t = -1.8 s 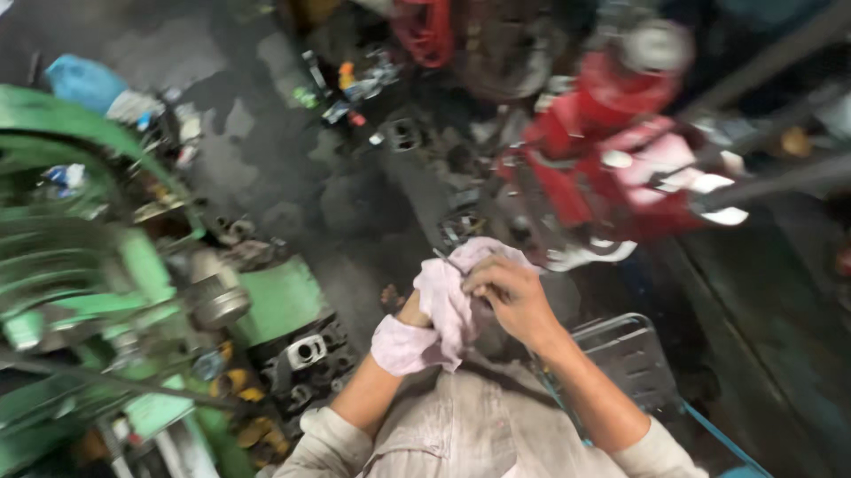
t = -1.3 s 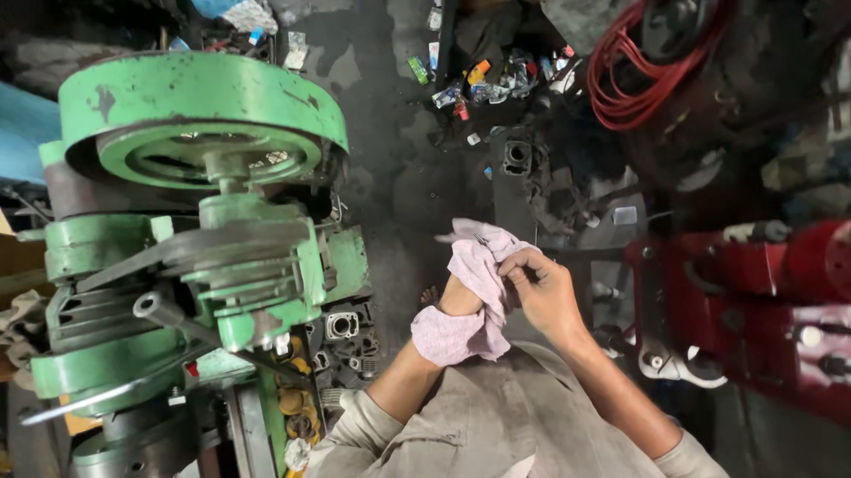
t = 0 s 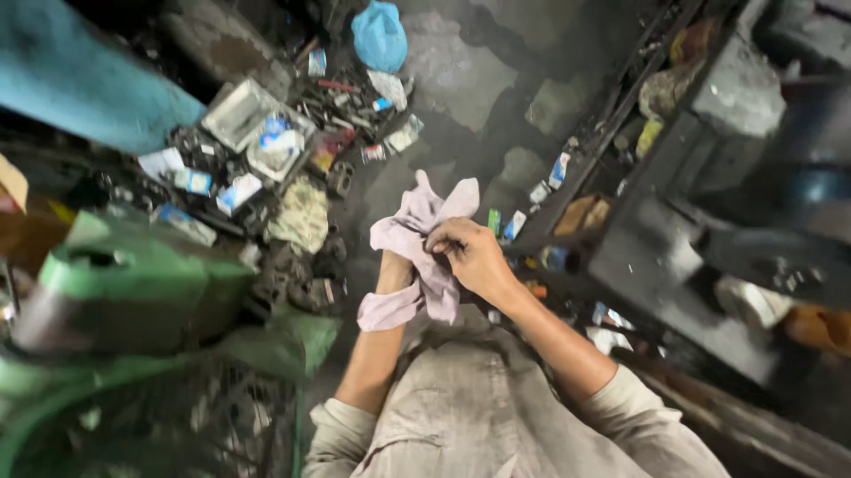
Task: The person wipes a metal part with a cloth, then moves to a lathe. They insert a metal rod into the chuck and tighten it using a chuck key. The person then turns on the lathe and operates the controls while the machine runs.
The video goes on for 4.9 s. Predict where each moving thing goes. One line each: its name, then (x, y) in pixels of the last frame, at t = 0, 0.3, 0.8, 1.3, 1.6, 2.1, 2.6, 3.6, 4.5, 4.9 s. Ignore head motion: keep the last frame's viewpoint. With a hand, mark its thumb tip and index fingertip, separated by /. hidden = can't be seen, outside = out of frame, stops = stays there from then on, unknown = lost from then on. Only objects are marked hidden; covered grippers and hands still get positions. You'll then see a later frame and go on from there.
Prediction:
pink cloth: (418, 250) (424, 133) (491, 40) (513, 17) outside hidden hidden hidden hidden hidden
dark engine valve: (428, 239) (441, 116) (509, 52) (627, 14) (682, 27) (704, 11) outside outside outside outside
left hand: (416, 217)/(420, 222) (434, 96)/(439, 101) (517, 24)/(519, 29) (529, 27)/(512, 41) (606, 15)/(586, 19) outside/(703, 16) outside outside outside outside
right hand: (446, 243)/(431, 242) (443, 116)/(437, 115) (505, 55)/(515, 59) (622, 5)/(615, 12) (680, 22)/(676, 25) (703, 6)/(696, 11) outside outside outside outside

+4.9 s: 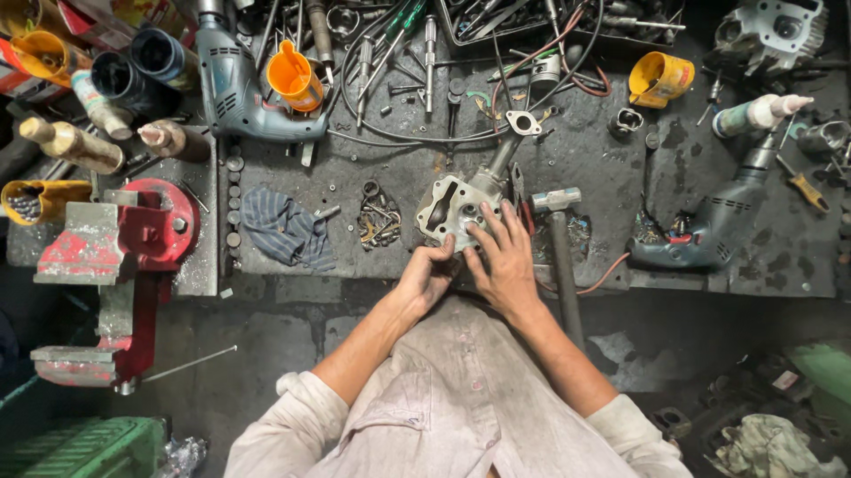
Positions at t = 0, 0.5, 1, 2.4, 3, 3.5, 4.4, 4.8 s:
right hand: (469, 247)/(473, 222) (468, 252)/(473, 227) (471, 250)/(470, 224) (472, 238)/(473, 228) (473, 238)/(476, 221) (465, 235)/(470, 219) (455, 235)/(456, 221) (453, 236)/(457, 221)

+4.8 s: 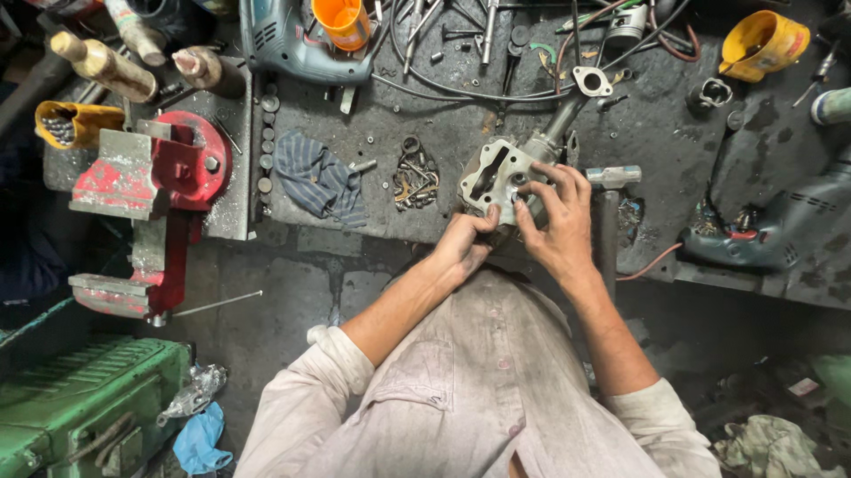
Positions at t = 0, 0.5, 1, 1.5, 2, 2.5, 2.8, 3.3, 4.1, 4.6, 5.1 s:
dark engine valve: (521, 197) (520, 192) (844, 97) (525, 189) (520, 197) (523, 196) (527, 193) (532, 190) (516, 201) (513, 195) (559, 172)
right hand: (518, 207)/(526, 191) (519, 205)/(529, 186) outside (532, 186)/(548, 182) (517, 213)/(529, 204) (520, 209)/(533, 194) (651, 147)/(656, 143) (541, 184)/(557, 177) (513, 213)/(519, 203) (513, 207)/(520, 199) unknown

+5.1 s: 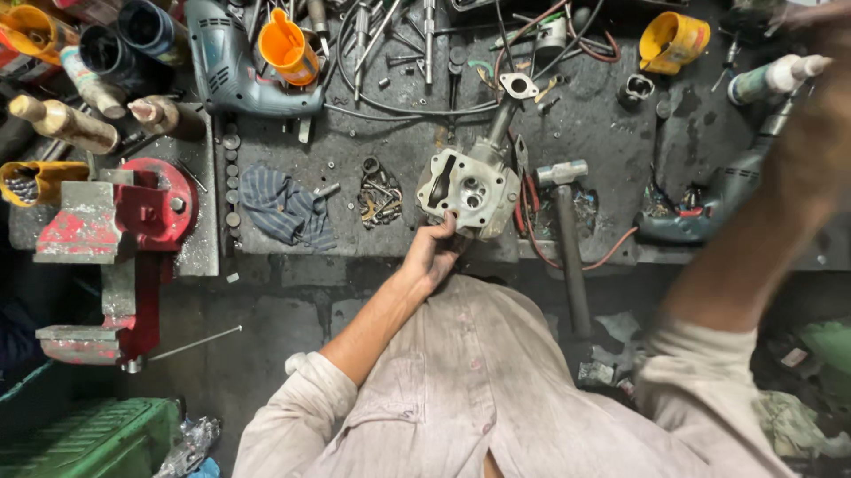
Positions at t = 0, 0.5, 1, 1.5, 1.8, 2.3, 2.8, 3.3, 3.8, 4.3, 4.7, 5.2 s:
dark engine valve: (514, 173) (557, 143) (604, 111) stops
cylinder head with intake pipe: (465, 193) (467, 189) (472, 191) (470, 187) (463, 205) (455, 199) (449, 199) (457, 192) stops
small thin metal rod: hidden hidden (548, 107) (559, 184) (564, 218) (510, 185) (506, 199) (505, 171) (463, 200) (438, 222) (449, 198) (428, 247)
left hand: (454, 214)/(454, 200) (451, 209)/(456, 201) (441, 166)/(428, 136) (534, 108)/(493, 109) (504, 162)/(513, 165) (485, 96)/(477, 108) (474, 136)/(441, 91) (460, 149)/(454, 125) (456, 193)/(464, 186) (439, 223)/(437, 213) (446, 207)/(445, 182) (362, 266)/(359, 236)

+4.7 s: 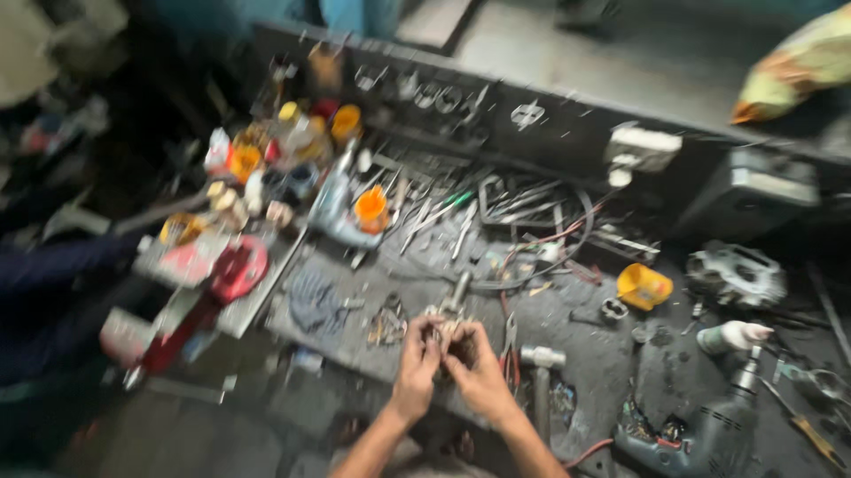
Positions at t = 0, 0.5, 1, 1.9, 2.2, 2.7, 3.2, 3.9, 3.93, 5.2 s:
small thin metal rod: (437, 337) (410, 380) (385, 418) outside outside outside hidden hidden hidden hidden
left hand: (431, 340)/(437, 323) (347, 323)/(354, 304) (372, 405)/(382, 406) outside outside outside unknown
right hand: (444, 355)/(452, 338) (410, 347)/(406, 340) (399, 428)/(390, 436) outside outside outside unknown

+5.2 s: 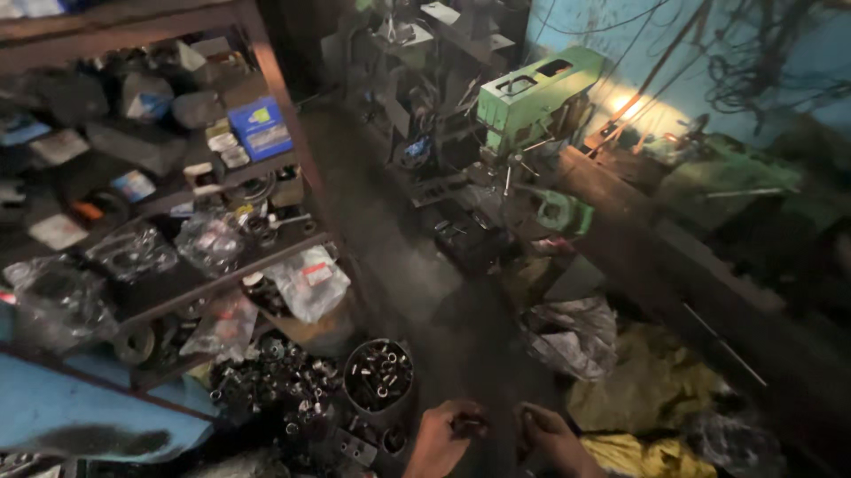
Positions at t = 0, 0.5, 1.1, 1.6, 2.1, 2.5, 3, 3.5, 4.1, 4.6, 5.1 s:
small thin metal rod: hidden hidden (429, 171) (360, 133) (321, 103) (280, 75) (251, 81) (199, 95) (175, 103) (147, 100) hidden
left hand: (469, 434)/(479, 414) (511, 271)/(509, 257) (434, 170)/(434, 166) (360, 135)/(358, 133) (319, 104)/(326, 103) (287, 76)/(288, 73) (259, 85)/(249, 83) (192, 92)/(197, 97) (158, 72)/(157, 76) (179, 72)/(187, 81) (194, 92)/(195, 101)
right hand: (523, 414)/(515, 421) (515, 277)/(515, 284) (443, 181)/(442, 181) (374, 132)/(370, 131) (332, 105)/(332, 107) (297, 73)/(297, 73) (260, 75)/(259, 72) (209, 96)/(205, 92) (184, 104)/(172, 101) (143, 101)/(140, 102) (150, 82)/(147, 84)

